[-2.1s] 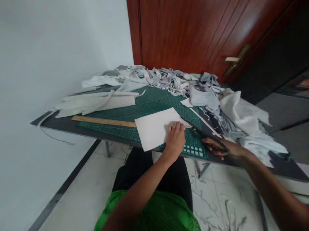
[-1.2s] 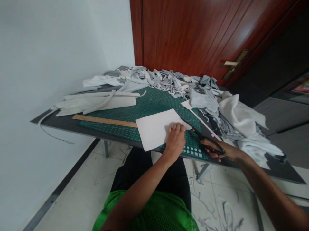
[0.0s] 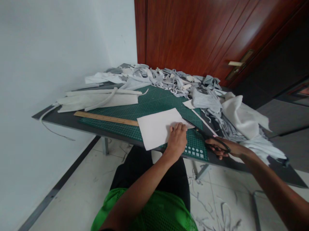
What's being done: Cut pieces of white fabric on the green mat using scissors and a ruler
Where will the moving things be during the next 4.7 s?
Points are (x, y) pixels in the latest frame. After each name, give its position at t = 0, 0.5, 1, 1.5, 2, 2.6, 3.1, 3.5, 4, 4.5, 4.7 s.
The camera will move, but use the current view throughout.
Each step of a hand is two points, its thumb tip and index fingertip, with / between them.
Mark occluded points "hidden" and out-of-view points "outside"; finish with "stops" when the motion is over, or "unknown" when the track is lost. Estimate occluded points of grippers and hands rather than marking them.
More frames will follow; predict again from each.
right hand: (204, 140)/(213, 149) (199, 137)/(210, 146) (197, 135)/(207, 146) (197, 135)/(206, 146) stops

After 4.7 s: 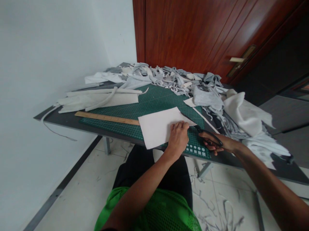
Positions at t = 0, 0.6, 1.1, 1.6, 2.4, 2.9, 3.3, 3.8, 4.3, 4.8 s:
black scissors: (202, 131) (202, 131) (201, 131) (201, 130) (199, 128) (197, 128) (195, 127) stops
white fabric panel: (162, 126) (161, 127) (160, 127) (160, 126) (161, 120) stops
left hand: (185, 128)/(189, 126) (185, 129)/(189, 125) (185, 128)/(189, 126) (183, 130)/(189, 125) (180, 125)/(185, 126) (181, 127)/(186, 126) (180, 125)/(186, 124) stops
right hand: (198, 133)/(205, 144) (198, 133)/(206, 144) (198, 133)/(206, 143) (197, 134)/(205, 143) (196, 132)/(204, 143) (192, 130)/(200, 142) (191, 129)/(197, 141) (189, 130)/(197, 140) (190, 129)/(198, 141) (189, 127)/(195, 141)

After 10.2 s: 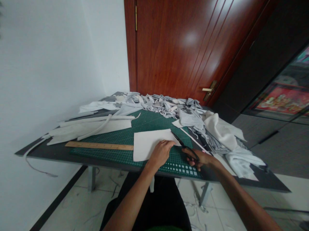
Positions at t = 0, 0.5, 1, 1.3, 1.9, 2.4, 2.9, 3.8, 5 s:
black scissors: (184, 146) (183, 147) (184, 147) (184, 146) (185, 147) (182, 144) (182, 143) (180, 141) (180, 141)
right hand: (181, 150)/(187, 159) (181, 150)/(187, 159) (180, 152)/(185, 158) (181, 149)/(186, 159) (183, 149)/(189, 163) (180, 145)/(183, 157) (178, 142)/(183, 154) stops

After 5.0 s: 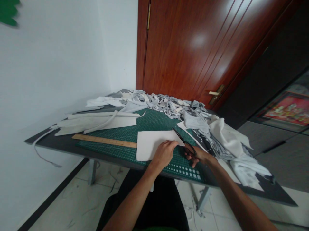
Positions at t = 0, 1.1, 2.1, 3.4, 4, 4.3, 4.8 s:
black scissors: (185, 143) (187, 144) hidden (196, 138) (193, 126) (201, 119) (193, 114)
white fabric panel: (157, 144) (157, 144) (156, 144) (157, 144) (163, 143) (167, 136) (159, 123)
left hand: (174, 146)/(179, 146) (173, 144)/(177, 145) (173, 144)/(177, 144) (174, 152)/(178, 146) (176, 152)/(186, 167) (177, 142)/(185, 150) (161, 121)/(164, 122)
right hand: (181, 143)/(185, 155) (185, 146)/(192, 155) unknown

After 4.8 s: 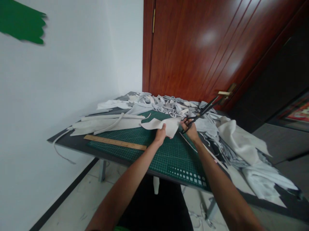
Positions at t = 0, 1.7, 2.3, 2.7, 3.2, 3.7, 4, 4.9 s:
black scissors: (198, 116) (179, 124) (177, 126) (175, 128) (175, 128) (175, 130) (175, 130) (175, 132)
white fabric panel: (163, 125) (157, 115) (158, 115) (160, 116) stops
left hand: (166, 124)/(169, 125) (162, 119)/(161, 120) (164, 119)/(163, 122) (167, 120)/(166, 128) (168, 121)/(167, 128) (168, 120)/(167, 127) (167, 120)/(167, 127) (168, 121)/(169, 130)
right hand: (180, 122)/(184, 123) (176, 131)/(175, 136) (176, 132)/(177, 140) (174, 134)/(177, 142) (174, 134)/(176, 142) (174, 134)/(176, 142) (174, 134)/(176, 143) (173, 134)/(173, 143)

